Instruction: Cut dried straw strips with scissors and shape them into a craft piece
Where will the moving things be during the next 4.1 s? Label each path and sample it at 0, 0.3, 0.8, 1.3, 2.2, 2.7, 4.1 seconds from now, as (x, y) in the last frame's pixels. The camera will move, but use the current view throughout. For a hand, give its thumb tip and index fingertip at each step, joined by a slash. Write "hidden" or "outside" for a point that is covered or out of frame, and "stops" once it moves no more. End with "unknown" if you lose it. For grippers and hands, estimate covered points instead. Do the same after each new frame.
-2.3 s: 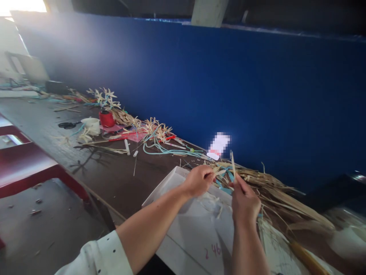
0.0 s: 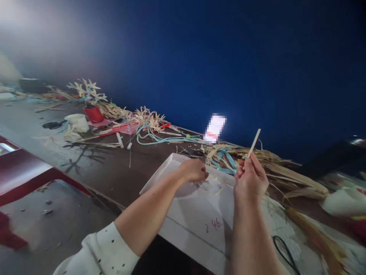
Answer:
long dried straw strip: (253, 144) (253, 144) (266, 146) (262, 146) (219, 149) (212, 150) (214, 147)
short dried straw piece: hidden hidden hidden (219, 186) (212, 153) stops
left hand: (207, 175)/(203, 179) (204, 173)/(199, 173) (217, 197)/(214, 191) (215, 189)/(215, 189) (214, 154)/(213, 157) (213, 158)/(213, 160) (211, 157)/(206, 163)
right hand: (247, 157)/(251, 152) (245, 156)/(248, 151) (255, 158)/(257, 153) (252, 158)/(254, 152) (222, 159)/(218, 154) (216, 161)/(212, 155) (220, 158)/(218, 151)

